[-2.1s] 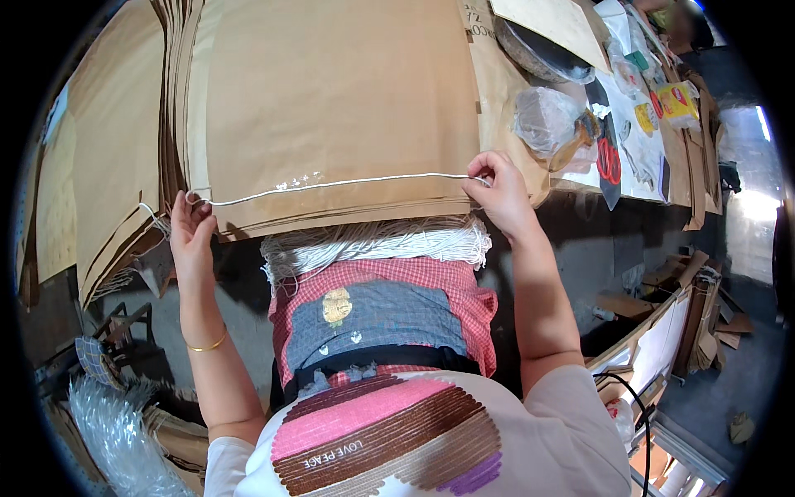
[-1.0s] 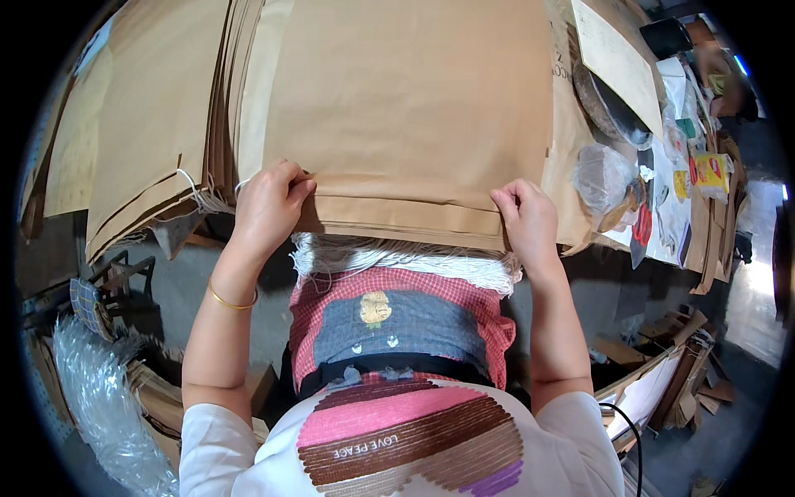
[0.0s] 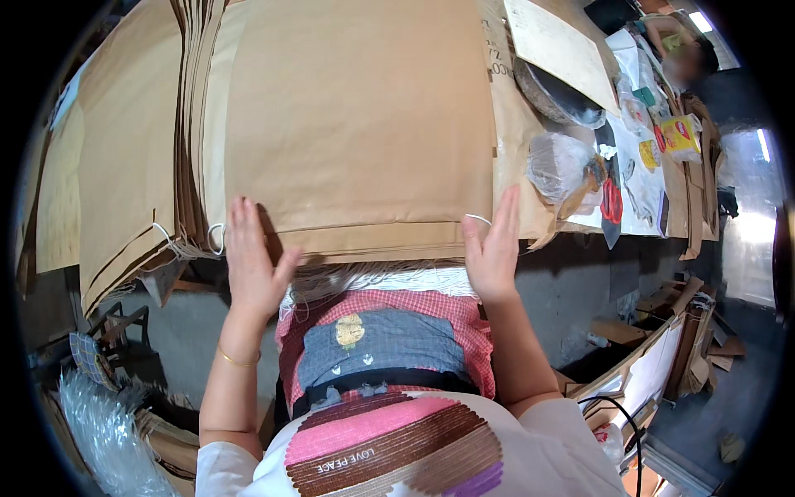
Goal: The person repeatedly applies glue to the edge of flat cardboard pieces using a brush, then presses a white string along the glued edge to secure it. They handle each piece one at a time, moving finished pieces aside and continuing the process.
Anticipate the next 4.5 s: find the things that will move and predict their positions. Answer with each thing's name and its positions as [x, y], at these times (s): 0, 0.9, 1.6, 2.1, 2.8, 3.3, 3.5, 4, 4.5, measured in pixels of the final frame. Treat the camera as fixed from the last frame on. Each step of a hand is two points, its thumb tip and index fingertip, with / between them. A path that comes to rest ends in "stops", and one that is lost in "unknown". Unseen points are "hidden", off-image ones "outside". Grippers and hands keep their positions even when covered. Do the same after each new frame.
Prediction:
wooden-handled glue brush: [579, 195] [579, 195] [579, 195] [578, 184] [605, 110] [607, 112] [625, 114] [335, 257] [348, 240]
flat brown paper bag: [360, 106] [346, 76] [100, 156] [128, 135] stops
length of white string: [217, 236] [247, 252] [178, 212] [170, 219] stops
length of white string: hidden hidden hidden hidden hidden hidden hidden [234, 303] [259, 307]
left hand: [297, 248]/[251, 201] [278, 253]/[270, 266] [104, 252]/[88, 253] [298, 269]/[290, 217] [325, 261]/[337, 226] [314, 301]/[313, 300] [309, 314]/[306, 311] [277, 312]/[274, 298] [288, 283]/[282, 276]
right hand: [461, 220]/[501, 189] [498, 220]/[495, 209] [201, 219]/[205, 192] [573, 200]/[564, 174] [602, 101]/[605, 113] [612, 99]/[617, 116] [633, 100]/[626, 120] [335, 262]/[330, 245] [341, 243]/[343, 236]

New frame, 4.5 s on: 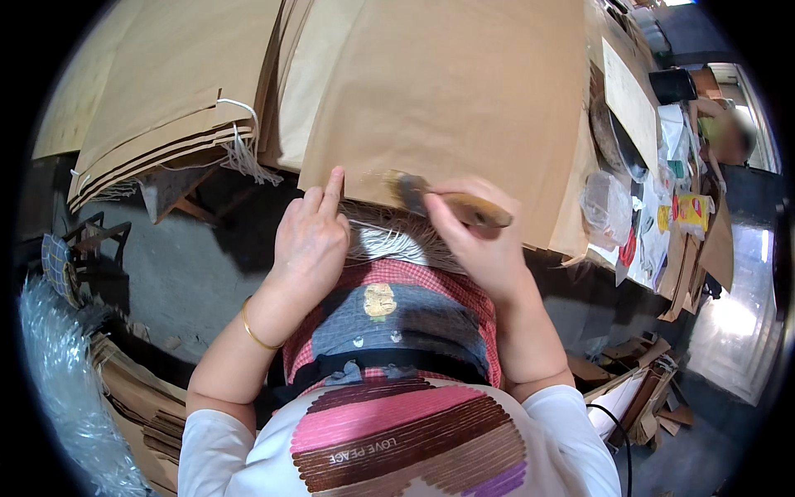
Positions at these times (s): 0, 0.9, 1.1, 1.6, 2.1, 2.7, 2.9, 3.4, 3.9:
wooden-handled glue brush: [450, 203] [620, 227] stops
flat brown paper bag: [453, 87] [453, 87] [453, 87] [453, 87] [453, 87] [453, 87] [447, 77] [448, 70] [457, 68]
length of white string: [302, 248] [367, 271] [443, 302] [453, 211] [434, 192] [446, 199] [441, 197] hidden hidden
left hand: [334, 230]/[328, 221] [349, 279]/[349, 280] [390, 340]/[388, 334] [258, 172]/[258, 176] [278, 164]/[270, 157] [335, 202]/[357, 179] [339, 214]/[353, 176] [336, 159]/[330, 147] [358, 204]/[327, 132]
right hand: [435, 203]/[438, 197] [620, 238]/[624, 220] [500, 279]/[493, 261] [556, 252]/[553, 244] [528, 225]/[533, 221] [520, 229]/[527, 223] [513, 224]/[514, 219] [518, 203]/[530, 195] [500, 225]/[545, 202]

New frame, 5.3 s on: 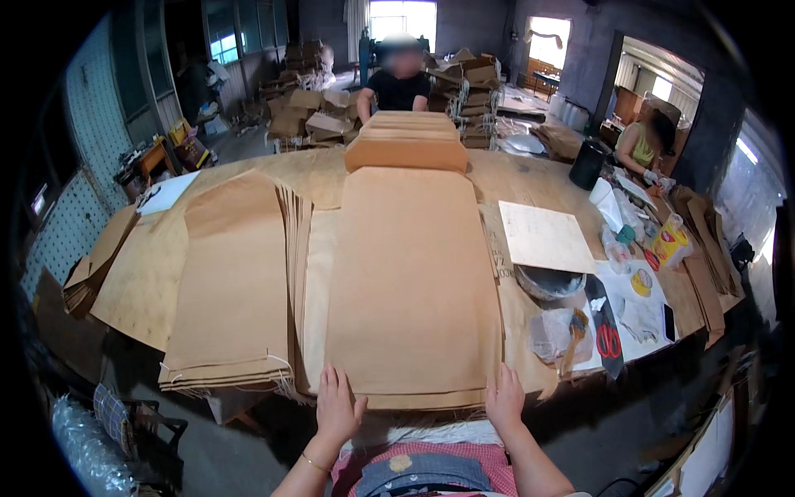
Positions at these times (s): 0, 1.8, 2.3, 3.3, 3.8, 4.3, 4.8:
wooden-handled glue brush: [573, 339] [573, 339] [597, 336] [572, 292] [397, 399] [449, 389] [510, 364]
flat brown paper bag: [407, 273] [238, 288] stops
length of white string: hidden hidden hidden hidden [307, 436] [333, 443] [368, 450]
left hand: [364, 400]/[340, 372] [197, 370]/[194, 366] [412, 406]/[425, 388] [370, 443]/[375, 433] [354, 433]/[351, 430] [356, 427]/[351, 425] [344, 428]/[343, 427]
right hand: [492, 382]/[502, 363] [454, 387]/[451, 389] [588, 335]/[591, 328] [581, 280]/[580, 288] [392, 402]/[388, 392] [439, 389]/[441, 387] [522, 353]/[512, 355]

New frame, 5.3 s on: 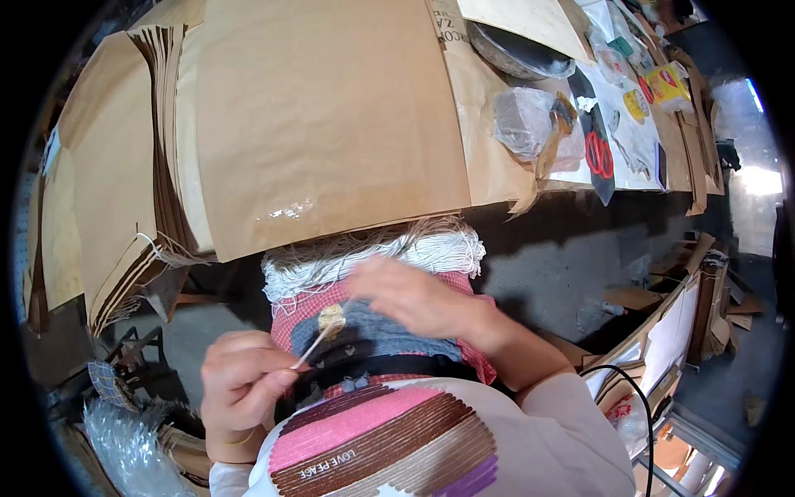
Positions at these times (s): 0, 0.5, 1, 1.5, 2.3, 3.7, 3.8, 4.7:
flat brown paper bag: [325, 106] [325, 106] [325, 106] [325, 106] [318, 89] [122, 160] [103, 177] [109, 175]
length of white string: [320, 335] [337, 205] [333, 206] [342, 210] [456, 193] [257, 219] [234, 225] hidden
left hand: [299, 372]/[289, 371] [205, 242]/[207, 243] [205, 241]/[199, 240] [250, 255]/[261, 228] [277, 235]/[261, 199] [114, 325]/[125, 332] [96, 322]/[104, 331] [310, 254]/[309, 236]
right hand: [376, 297]/[353, 284] [474, 185]/[471, 181] [456, 186]/[460, 180] [447, 195]/[462, 187] [385, 199]/[389, 157] [250, 181]/[242, 167] [189, 191]/[183, 186] [562, 172]/[551, 144]

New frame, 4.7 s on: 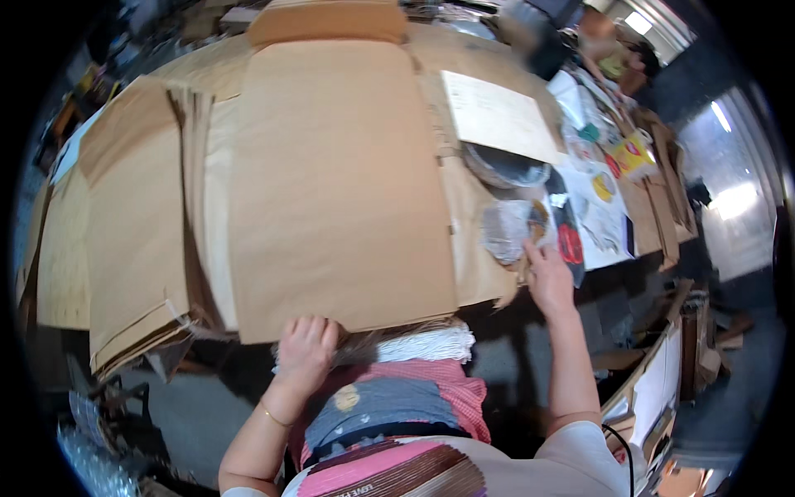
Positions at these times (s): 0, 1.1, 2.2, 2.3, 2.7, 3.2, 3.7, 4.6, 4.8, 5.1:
wooden-handled glue brush: [534, 236] [552, 162] [366, 313] [409, 303] [459, 286] [545, 241] stops
length of white string: hidden hidden hidden hidden hidden hidden [343, 407] [256, 480] [304, 409] [339, 304]
left hand: [330, 343]/[330, 328] [314, 376]/[313, 375] [290, 364]/[282, 354] [289, 364]/[282, 357] [282, 371]/[279, 368] [286, 407]/[283, 402] [229, 430]/[222, 431] outside/[122, 496] [125, 409]/[128, 417] [207, 320]/[203, 322]
right hand: [538, 269]/[529, 246] [554, 147]/[554, 165] [361, 315]/[364, 311] [403, 304]/[407, 302] [455, 274]/[451, 282] [540, 268]/[536, 250] [448, 376]/[439, 369] [360, 440]/[342, 432] [457, 380]/[447, 373] [450, 287]/[451, 286]

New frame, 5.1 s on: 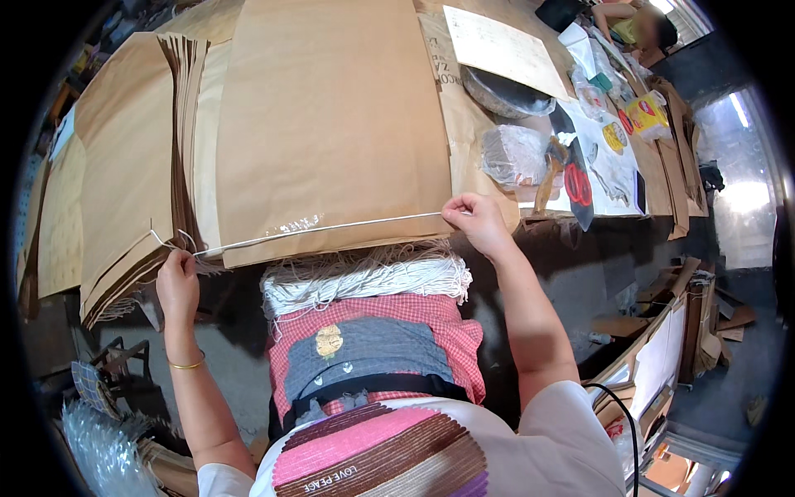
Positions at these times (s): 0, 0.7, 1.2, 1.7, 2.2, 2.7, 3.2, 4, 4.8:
wooden-handled glue brush: [550, 174] [550, 174] [550, 174] [550, 174] [550, 174] [550, 174] [550, 174] [548, 168] [551, 93]
flat brown paper bag: [329, 118] [329, 118] [324, 121] [324, 127] [323, 123] [305, 112] [113, 177] [123, 167] [123, 167]
length of white string: [323, 229] [332, 229] [342, 232] [451, 222] [442, 230] [434, 238] [190, 231] hidden [154, 266]
left hand: [190, 256]/[187, 259] [253, 266]/[250, 258] [273, 276]/[266, 241] [290, 249]/[279, 222] [278, 250]/[237, 219] [227, 273]/[221, 282] [84, 307]/[86, 315] [312, 261]/[311, 250] [304, 314]/[301, 305]
right hand: [444, 213]/[445, 212] [439, 227]/[451, 219] [418, 222]/[420, 218] [380, 222]/[383, 183] [435, 209]/[453, 187] [438, 210]/[439, 198] [170, 213]/[165, 203] [548, 198]/[537, 177] [553, 84]/[552, 95]

